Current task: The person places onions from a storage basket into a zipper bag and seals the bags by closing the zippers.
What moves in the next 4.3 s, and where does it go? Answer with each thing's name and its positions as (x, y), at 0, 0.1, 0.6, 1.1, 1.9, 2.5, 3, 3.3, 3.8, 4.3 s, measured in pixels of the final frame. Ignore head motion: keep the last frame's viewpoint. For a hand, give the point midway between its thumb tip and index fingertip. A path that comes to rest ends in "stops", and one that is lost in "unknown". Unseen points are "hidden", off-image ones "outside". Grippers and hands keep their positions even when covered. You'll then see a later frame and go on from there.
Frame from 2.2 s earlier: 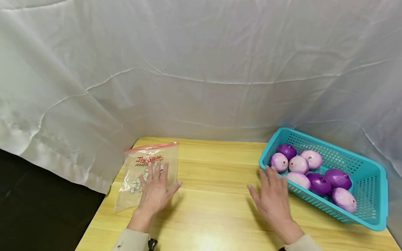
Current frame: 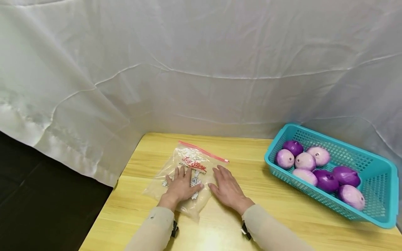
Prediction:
clear zipper bag with red seal: (187, 179) (191, 181) (204, 190) (213, 190) (210, 194) (207, 195) (207, 194) (204, 194) (204, 192) (208, 189)
left hand: (197, 175) (201, 177) (214, 190) (215, 193) (218, 205) (215, 198) (242, 185) (238, 186) (233, 182) (227, 175)
right hand: (213, 176) (216, 176) (232, 185) (240, 203) (238, 212) (242, 206) (250, 199) (250, 200) (244, 192) (243, 184)

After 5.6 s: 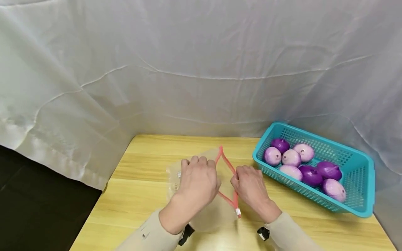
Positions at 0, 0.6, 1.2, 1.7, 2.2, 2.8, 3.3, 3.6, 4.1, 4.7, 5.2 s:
left hand: (212, 176) (210, 173) (208, 175) (214, 174) (206, 171) (206, 172) (204, 171) (208, 172) stops
right hand: (238, 180) (237, 179) (239, 180) (237, 182) (247, 180) (249, 180) (249, 180) (248, 180) (245, 179) (246, 179) (256, 169)

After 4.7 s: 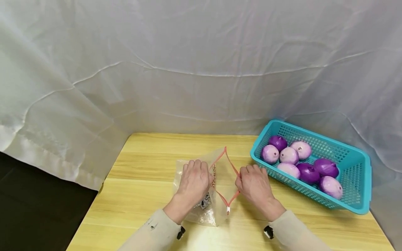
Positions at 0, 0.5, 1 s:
right hand: (244, 178) (254, 168) (280, 152)

